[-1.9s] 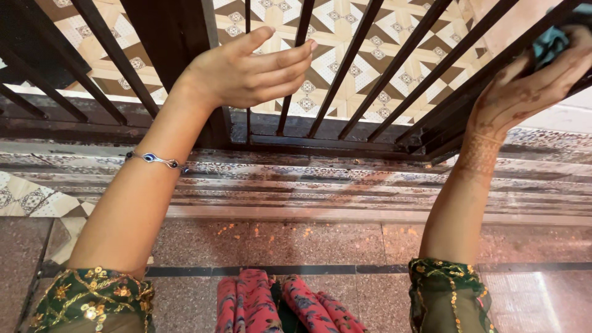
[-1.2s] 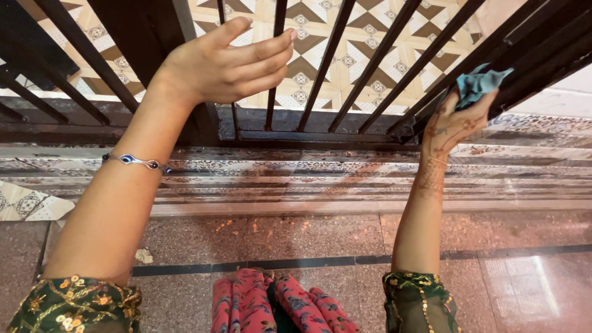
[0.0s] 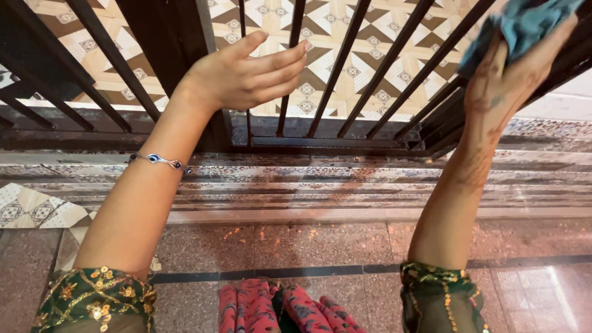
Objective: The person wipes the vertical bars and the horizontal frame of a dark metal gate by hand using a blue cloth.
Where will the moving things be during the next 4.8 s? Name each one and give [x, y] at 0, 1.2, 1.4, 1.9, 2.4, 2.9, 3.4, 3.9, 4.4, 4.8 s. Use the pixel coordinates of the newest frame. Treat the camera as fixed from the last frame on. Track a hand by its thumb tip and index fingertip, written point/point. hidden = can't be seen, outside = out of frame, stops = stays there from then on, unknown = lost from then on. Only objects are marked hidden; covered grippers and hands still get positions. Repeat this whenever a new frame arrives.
blue cloth: [521, 28] [423, 100] [416, 108] [396, 127] [483, 57] [452, 22] [435, 46] [401, 85] [377, 114] [366, 139]
right hand: [499, 60]/[567, 29] [431, 99]/[430, 95] [421, 108]/[421, 102] [401, 128]/[415, 118] [481, 64]/[509, 46] [473, 15]/[474, 9] [446, 42]/[465, 24] [415, 78]/[416, 74] [389, 109]/[391, 105] [372, 140]/[383, 127]

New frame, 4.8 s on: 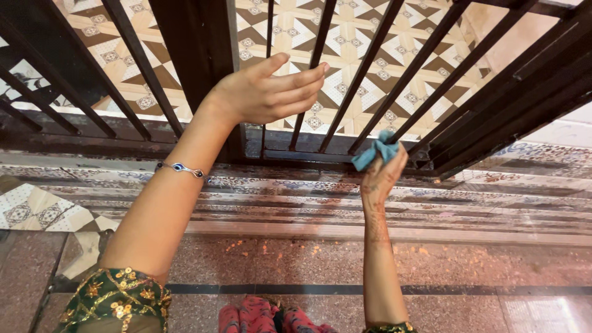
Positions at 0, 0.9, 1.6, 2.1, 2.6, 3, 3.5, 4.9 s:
blue cloth: [376, 151] [388, 84] [359, 123] [391, 128] [366, 46] [339, 97] [324, 134] [278, 153]
left hand: [307, 98]/[313, 82] [308, 95]/[317, 79] [318, 80]/[317, 70] [317, 89]/[318, 72] [311, 94]/[318, 80] [314, 93]/[316, 76] [309, 95]/[311, 83] [286, 88]/[293, 80]
right hand: [383, 152]/[394, 140] [404, 73]/[395, 66] [371, 117]/[369, 107] [392, 140]/[408, 122] [375, 40]/[401, 16] [350, 87]/[351, 79] [332, 126]/[333, 114] [287, 150]/[293, 133]

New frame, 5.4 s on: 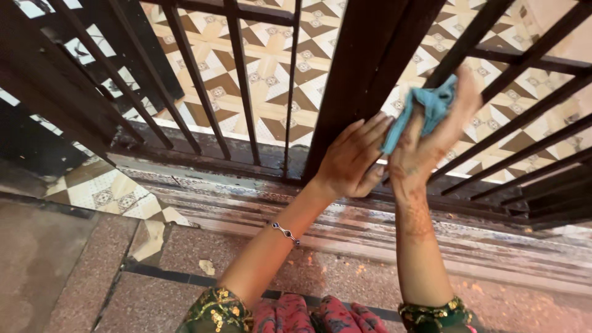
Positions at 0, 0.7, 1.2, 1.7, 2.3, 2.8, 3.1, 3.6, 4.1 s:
blue cloth: [424, 107] [376, 150] [370, 182] [351, 192] [357, 106] [362, 101] [385, 71] [389, 67] [375, 101]
left hand: [380, 161]/[391, 133] [358, 188]/[384, 177] [369, 229]/[370, 194] [356, 200]/[350, 176] [368, 134]/[373, 127] [363, 124]/[381, 109] [381, 111]/[401, 91] [386, 95]/[414, 86] [368, 129]/[388, 117]
right hand: [425, 99]/[454, 73] [366, 146]/[377, 132] [364, 186]/[370, 164] [412, 186]/[400, 147] [416, 124]/[412, 126] [424, 123]/[416, 124] [424, 129]/[416, 136] [426, 132]/[418, 142] [425, 128]/[417, 135]

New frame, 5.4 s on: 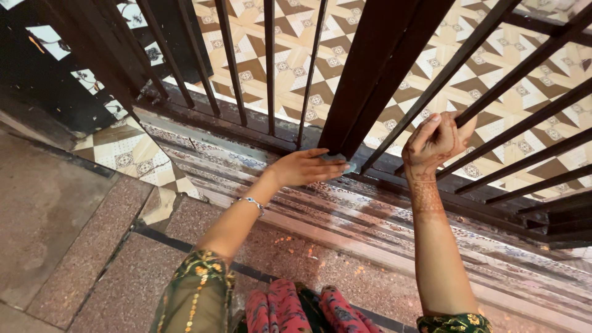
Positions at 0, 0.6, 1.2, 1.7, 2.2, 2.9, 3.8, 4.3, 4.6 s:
blue cloth: [339, 164] [415, 26] [362, 114] [345, 146] [355, 138] [412, 38] [384, 88] [370, 127] [381, 104]
left hand: [319, 173]/[347, 173] [388, 65]/[436, 48] [352, 133]/[379, 128] [332, 157]/[358, 155] [344, 149]/[370, 150] [396, 64]/[439, 53] [382, 114]/[410, 100] [370, 140]/[394, 129] [376, 129]/[395, 115]

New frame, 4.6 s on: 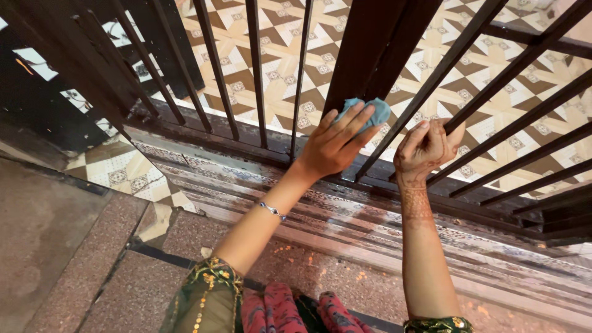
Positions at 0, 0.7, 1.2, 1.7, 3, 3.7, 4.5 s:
blue cloth: [365, 113] [361, 118] [351, 128] [334, 162] [312, 56] [328, 22] [316, 84]
left hand: [362, 137]/[379, 123] [359, 138]/[376, 123] [350, 146]/[370, 137] [329, 175]/[347, 170] [327, 77]/[339, 57] [334, 65]/[334, 58] [326, 112]/[322, 113]
right hand: [426, 121]/[418, 128] [429, 121]/[421, 129] [431, 122]/[422, 129] [428, 121]/[420, 135] [435, 119]/[430, 134] [441, 120]/[433, 134] [445, 120]/[435, 132]

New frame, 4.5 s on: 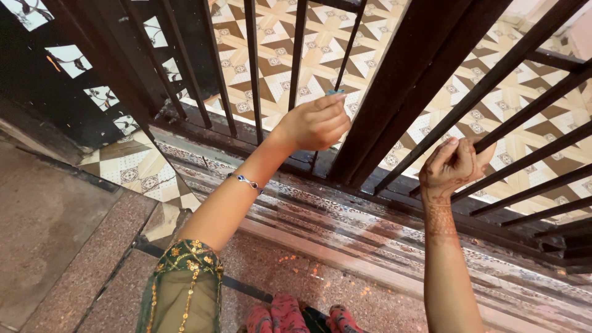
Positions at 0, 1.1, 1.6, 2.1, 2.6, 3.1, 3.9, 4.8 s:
blue cloth: [335, 95] [329, 121] [331, 111] [317, 145] [321, 153] [314, 159] [249, 147] [268, 155]
left hand: [343, 122]/[338, 123] [334, 136]/[335, 137] [336, 138]/[332, 135] [323, 164]/[322, 163] [318, 172]/[320, 163] [317, 179]/[318, 156] [255, 162]/[260, 145] [267, 169]/[273, 149]
right hand: [458, 137]/[449, 148] [456, 137]/[448, 148] [459, 134]/[451, 145] [454, 130]/[445, 142] [444, 130]/[437, 144] [434, 126]/[428, 132] [443, 137]/[441, 142] [299, 130]/[359, 139]

